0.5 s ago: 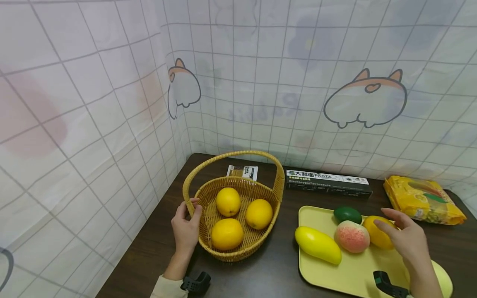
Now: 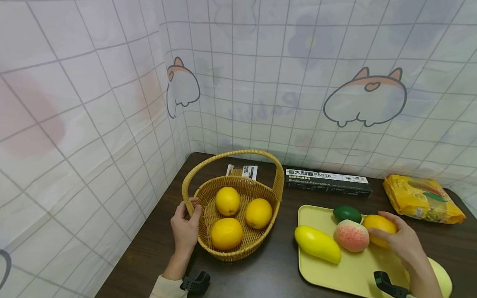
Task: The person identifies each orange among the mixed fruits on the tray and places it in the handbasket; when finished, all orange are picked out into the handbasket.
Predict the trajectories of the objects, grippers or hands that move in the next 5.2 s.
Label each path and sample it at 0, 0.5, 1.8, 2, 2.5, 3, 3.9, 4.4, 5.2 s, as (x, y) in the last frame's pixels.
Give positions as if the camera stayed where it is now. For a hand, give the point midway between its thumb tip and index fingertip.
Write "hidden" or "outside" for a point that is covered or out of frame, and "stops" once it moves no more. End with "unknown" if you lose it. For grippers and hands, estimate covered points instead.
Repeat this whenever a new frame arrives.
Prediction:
orange: (379, 229) (380, 228) (339, 207) (322, 209) (289, 216) (273, 223) (252, 215) (249, 218) (251, 219)
right hand: (370, 215) (372, 214) (335, 194) (318, 197) (287, 206) (272, 215) (248, 208) (243, 211) (249, 213)

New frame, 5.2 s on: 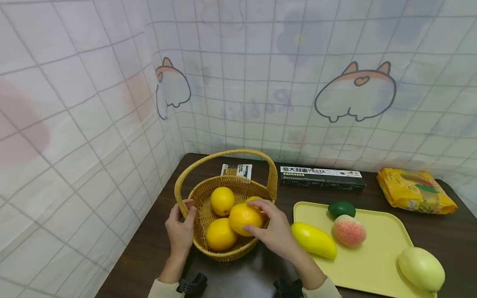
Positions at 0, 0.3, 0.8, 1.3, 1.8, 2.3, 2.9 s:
right hand: (244, 213) (246, 214) (248, 211) (256, 205) (261, 203) (263, 203) (276, 197)

